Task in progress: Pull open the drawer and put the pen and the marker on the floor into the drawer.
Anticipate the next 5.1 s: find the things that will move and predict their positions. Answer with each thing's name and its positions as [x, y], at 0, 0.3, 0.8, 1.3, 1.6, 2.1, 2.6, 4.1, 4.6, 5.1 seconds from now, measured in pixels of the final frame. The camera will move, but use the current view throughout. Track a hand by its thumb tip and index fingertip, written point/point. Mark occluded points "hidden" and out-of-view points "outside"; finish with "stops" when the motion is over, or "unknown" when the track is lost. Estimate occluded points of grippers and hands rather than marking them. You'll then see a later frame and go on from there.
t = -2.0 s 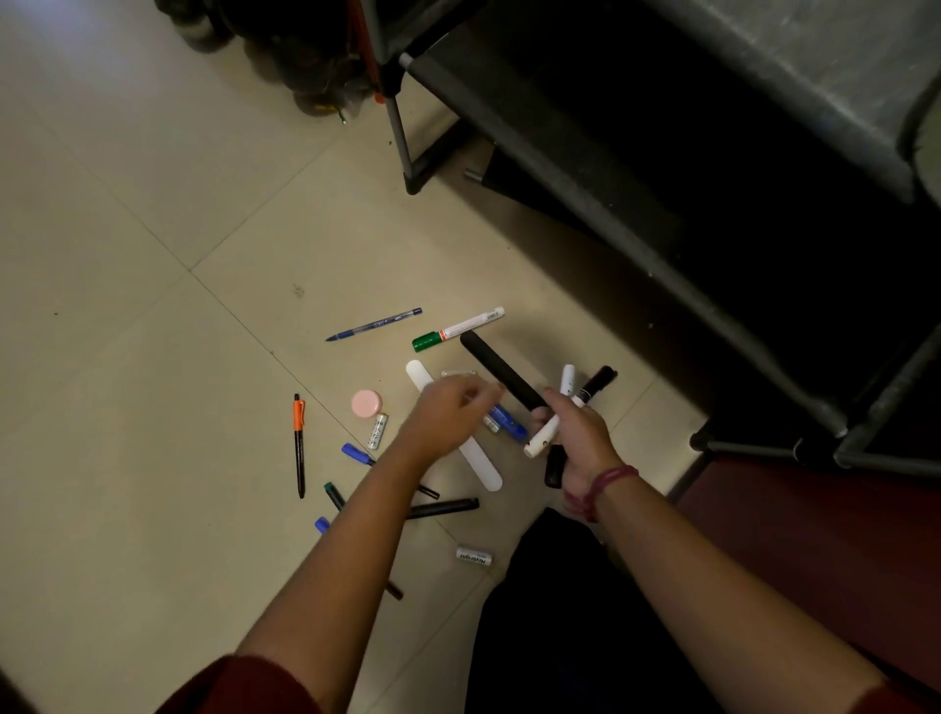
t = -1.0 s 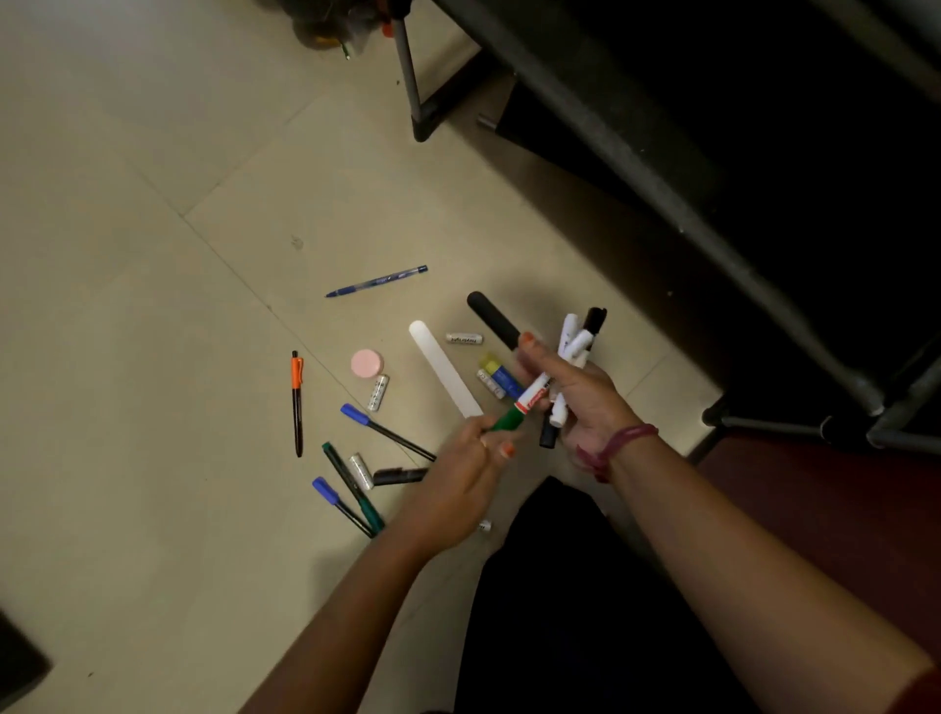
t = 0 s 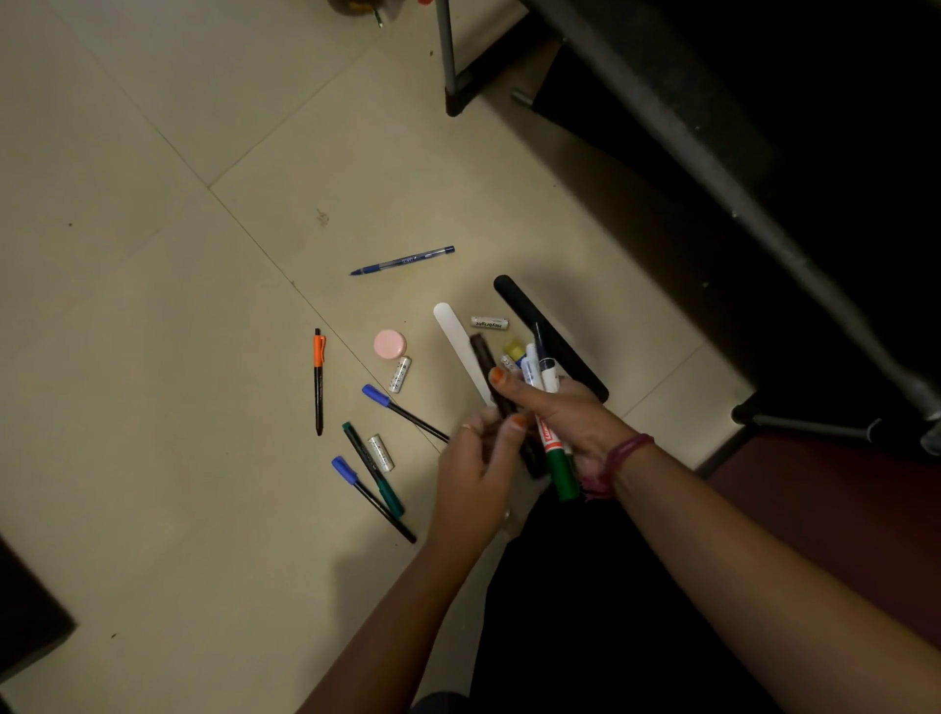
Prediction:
pair of white markers with black caps: [541, 368] [545, 355] [569, 351] [569, 353] [573, 350] [640, 378] hidden hidden hidden outside
white marker with green cap: [551, 439] [562, 428] [571, 412] [571, 411] [571, 407] [587, 409] [865, 563] hidden outside outside
black marker: [504, 400] [533, 413] [549, 407] [550, 408] [553, 403] [584, 416] hidden hidden hidden outside
black pen with blue cap: [373, 499] [373, 499] [373, 499] [372, 500] [361, 506] [374, 520] hidden hidden hidden hidden
left hand: [515, 423]/[524, 420] [454, 459]/[472, 451] [363, 496]/[360, 501] [366, 494]/[370, 501] [353, 503]/[365, 507] [370, 474]/[385, 474] [609, 489]/[624, 462] unknown
right hand: [484, 376]/[496, 386] [496, 377]/[509, 381] [510, 362]/[529, 372] [511, 362]/[529, 370] [515, 360]/[532, 366] [536, 370]/[537, 370] [762, 424]/[749, 425] unknown

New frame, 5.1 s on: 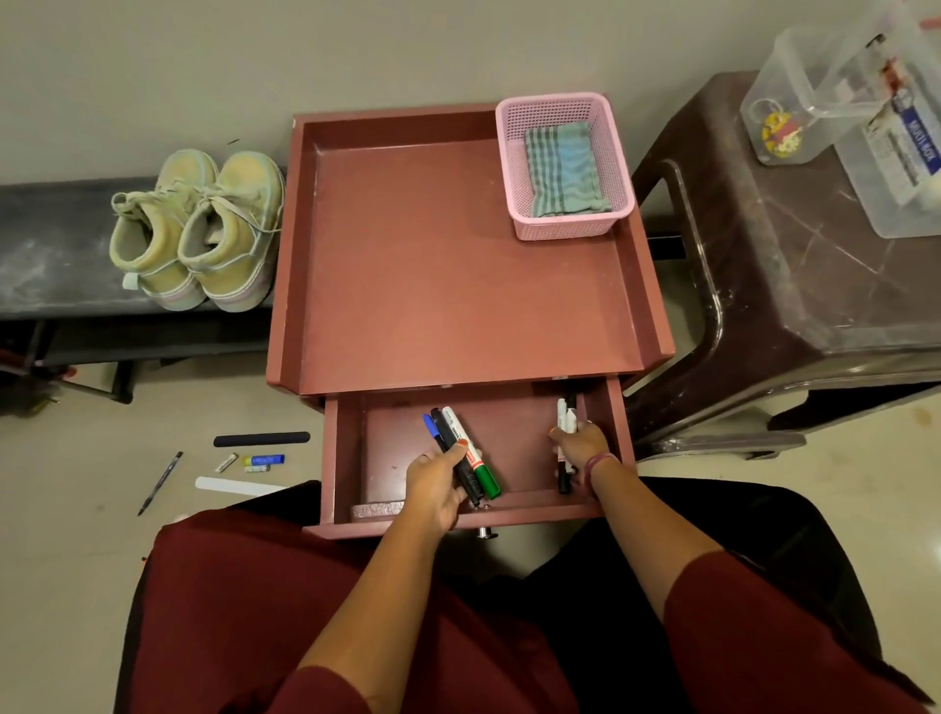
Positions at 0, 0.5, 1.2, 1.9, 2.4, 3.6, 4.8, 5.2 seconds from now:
pair of white markers with black caps: [565, 439] [569, 440] [580, 455] [575, 434] [579, 462] stops
white marker with green cap: [470, 452] [471, 485] [471, 486] [480, 485] [540, 465] [568, 470] stops
black marker: [456, 453] [458, 487] [457, 487] [465, 487] [517, 463] [557, 469] stops
black pen with blue cap: [447, 456] [449, 490] [448, 490] [455, 488] [508, 463] [544, 461] stops
left hand: [464, 451]/[465, 447] [465, 482]/[468, 479] [465, 483]/[468, 479] [475, 483]/[477, 475] [527, 464]/[522, 456] [541, 464]/[537, 461] [510, 476]/[515, 469] [493, 474]/[498, 467]
right hand: [549, 432]/[554, 432] [565, 451]/[577, 454] [533, 454]/[525, 442] [537, 466]/[540, 464] [534, 451]/[538, 450] [587, 423]/[595, 425] [551, 432]/[541, 417] [574, 429]/[540, 400]

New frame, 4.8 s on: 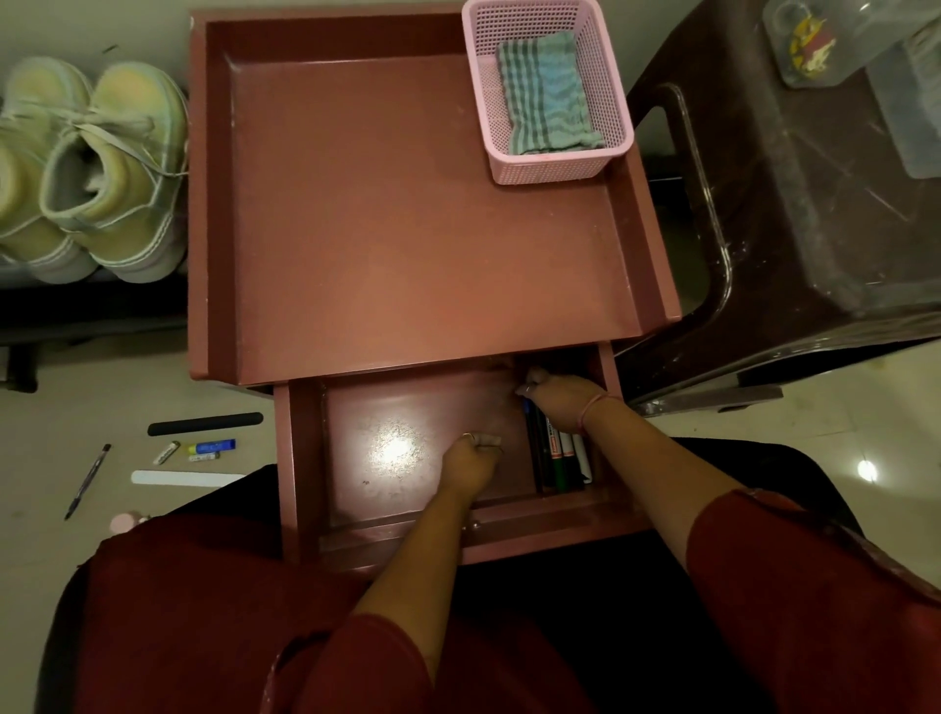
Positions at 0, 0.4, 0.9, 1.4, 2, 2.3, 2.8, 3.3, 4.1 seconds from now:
dark green pen: hidden hidden [162, 598] [162, 598] [162, 598] [162, 598] [177, 590] [32, 578] [27, 473]
left hand: [493, 454]/[497, 446] [474, 454]/[480, 447] [391, 459]/[401, 445] outside [59, 667]/[60, 651] [177, 630]/[173, 611] [231, 564]/[220, 584] [94, 576]/[88, 564] [182, 555]/[169, 535]
right hand: [535, 404]/[523, 387] [561, 401]/[523, 370] [561, 413]/[523, 397] [189, 475]/[153, 461] [33, 564]/[7, 559] [95, 557]/[73, 563] [59, 566]/[45, 566] outside [28, 477]/[58, 475]

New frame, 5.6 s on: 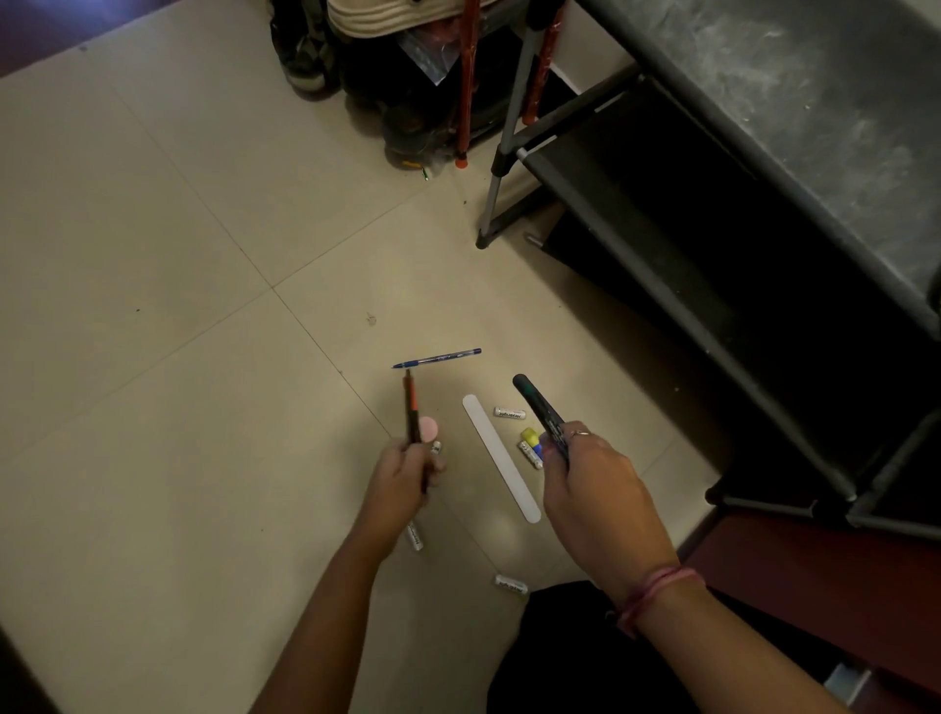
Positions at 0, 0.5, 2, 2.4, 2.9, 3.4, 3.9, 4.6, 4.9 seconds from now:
dark green pen: [545, 414] [588, 398] [536, 467] [583, 451] [909, 634] hidden hidden hidden hidden
black pen with blue cap: [554, 431] [590, 414] hidden hidden [644, 520] outside hidden outside outside
orange and black pen: [415, 427] [600, 395] [557, 461] [623, 450] outside hidden hidden hidden hidden
thin blue ballpoint pen: [438, 358] [438, 358] [446, 366] [445, 381] [556, 483] hidden hidden outside outside
left hand: [437, 446]/[448, 464] [548, 483]/[562, 491] [433, 413]/[417, 397] [438, 426]/[425, 424] [567, 546]/[566, 568] unknown
right hand: [538, 425]/[544, 436] [570, 403]/[580, 425] [540, 504]/[545, 477] [553, 465]/[564, 453] [635, 478]/[624, 479] unknown

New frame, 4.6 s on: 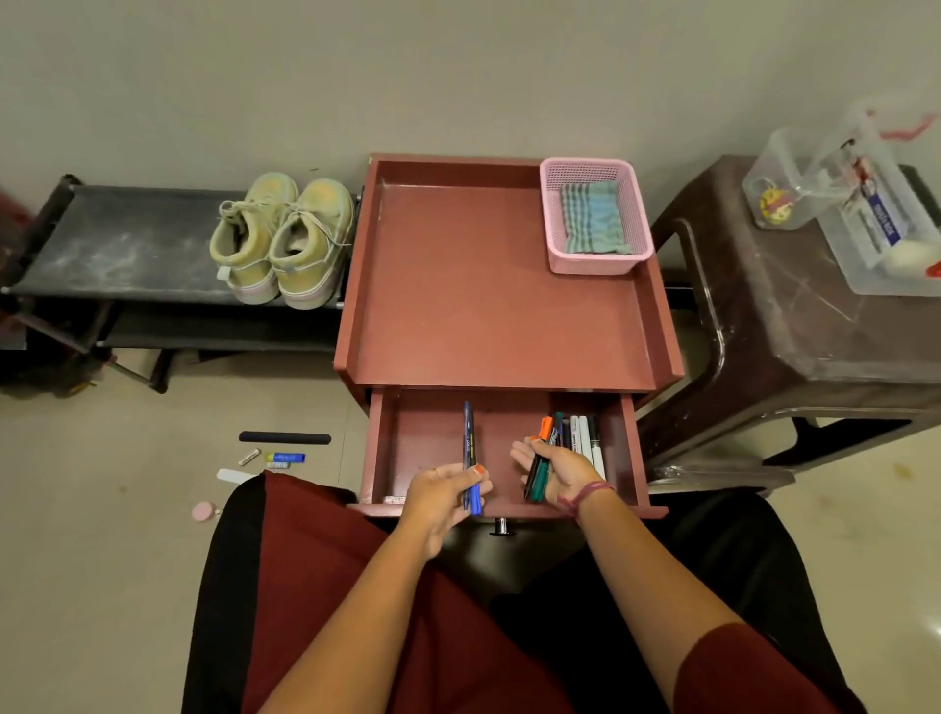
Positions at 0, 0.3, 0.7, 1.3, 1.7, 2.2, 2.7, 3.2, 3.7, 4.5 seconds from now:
black pen with blue cap: [472, 462] [462, 455] [461, 470] [461, 468] [463, 469] [473, 472] [523, 477] [522, 474] [530, 476] [535, 478]
orange and black pen: [537, 455] [526, 450] [528, 439] [525, 445] [521, 429] stops
thin blue ballpoint pen: [468, 449] [455, 448] [456, 463] [457, 462] [458, 463] [468, 464] [527, 470] [522, 467] [531, 470] [533, 471]
right hand: [526, 445]/[520, 443] [526, 465]/[517, 464] [537, 460]/[542, 469] [532, 477]/[549, 481] [546, 482]/[567, 472] [462, 460]/[467, 464] [517, 469]/[531, 484] [510, 480]/[521, 464] [534, 482]/[530, 471] [541, 486]/[531, 482]

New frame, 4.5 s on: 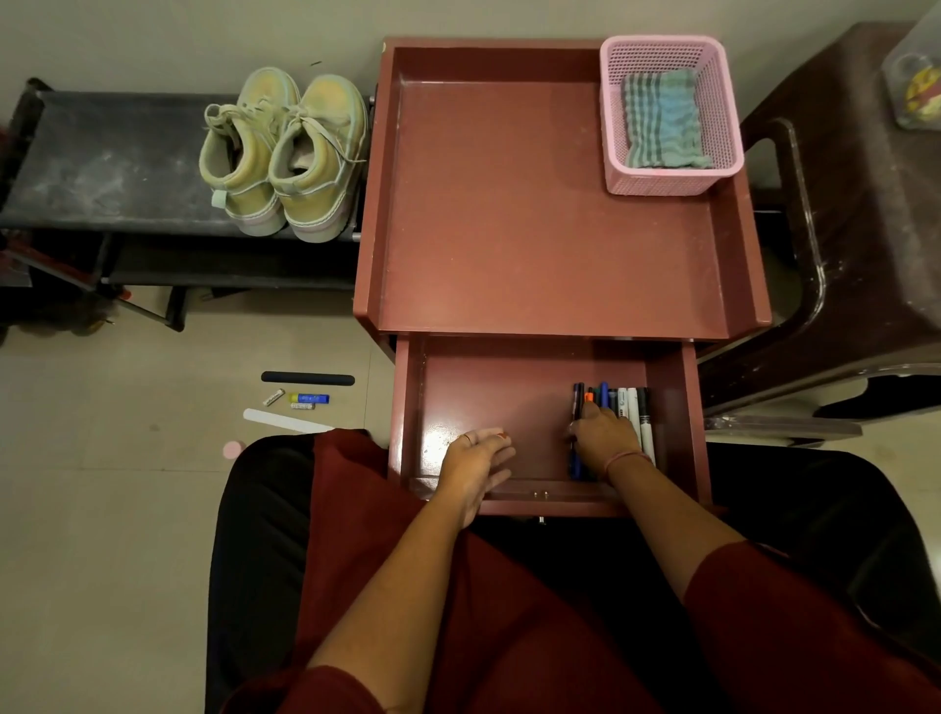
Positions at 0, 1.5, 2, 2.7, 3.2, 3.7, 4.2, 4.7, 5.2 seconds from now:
black pen with blue cap: [578, 433] [571, 532] hidden hidden hidden hidden hidden hidden hidden
small white battery: hidden hidden [341, 474] [341, 474] [338, 462] [270, 501] hidden hidden hidden
small white battery: hidden hidden [273, 501] [273, 501] [273, 501] [251, 514] [252, 476] hidden hidden
left hand: [504, 440]/[505, 433] [262, 376]/[263, 348] [84, 455]/[93, 442] [284, 501]/[289, 487] [335, 470]/[336, 459] [268, 500]/[274, 510] [254, 470]/[268, 479] [201, 409]/[198, 388] [238, 445]/[238, 451]
right hand: [583, 440]/[570, 433] [436, 405]/[409, 389] [149, 381]/[136, 383] [229, 405]/[221, 410] [224, 419]/[227, 408] [225, 429]/[230, 412] [188, 406]/[189, 399] [184, 387]/[189, 395] [220, 419]/[233, 410]

